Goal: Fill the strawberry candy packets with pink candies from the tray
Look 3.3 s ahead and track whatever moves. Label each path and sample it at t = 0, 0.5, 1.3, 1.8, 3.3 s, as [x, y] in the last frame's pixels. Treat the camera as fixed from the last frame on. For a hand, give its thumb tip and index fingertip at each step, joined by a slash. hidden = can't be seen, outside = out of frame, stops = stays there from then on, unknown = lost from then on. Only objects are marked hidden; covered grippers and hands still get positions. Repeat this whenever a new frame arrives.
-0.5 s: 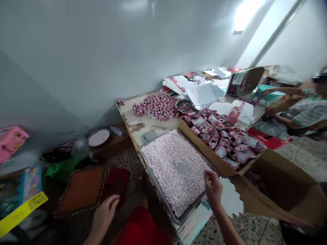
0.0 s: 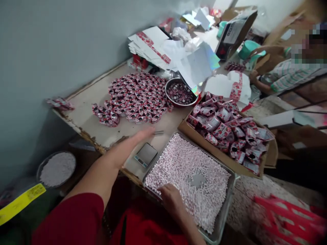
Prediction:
slim metal scoop tool: [157, 133] [165, 168] [143, 176] [151, 175] [199, 199]
left hand: [156, 134]/[152, 133] [162, 165]/[163, 166] [180, 150]/[184, 143] [185, 159]/[186, 148] [174, 170]/[174, 162]
right hand: [165, 192]/[158, 192] [174, 174]/[170, 165] [154, 187]/[152, 185] [164, 183]/[161, 180] [215, 212]/[209, 209]

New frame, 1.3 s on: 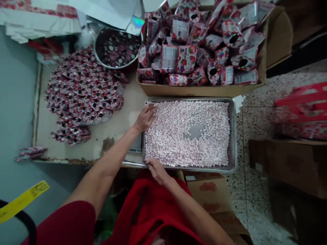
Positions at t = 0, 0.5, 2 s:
slim metal scoop tool: [136, 164] [147, 157] [195, 151]
left hand: [156, 118]/[157, 109] [166, 123]/[162, 112] [160, 141]/[158, 134]
right hand: [149, 167]/[146, 167] [161, 155]/[156, 155] [212, 155]/[206, 155]

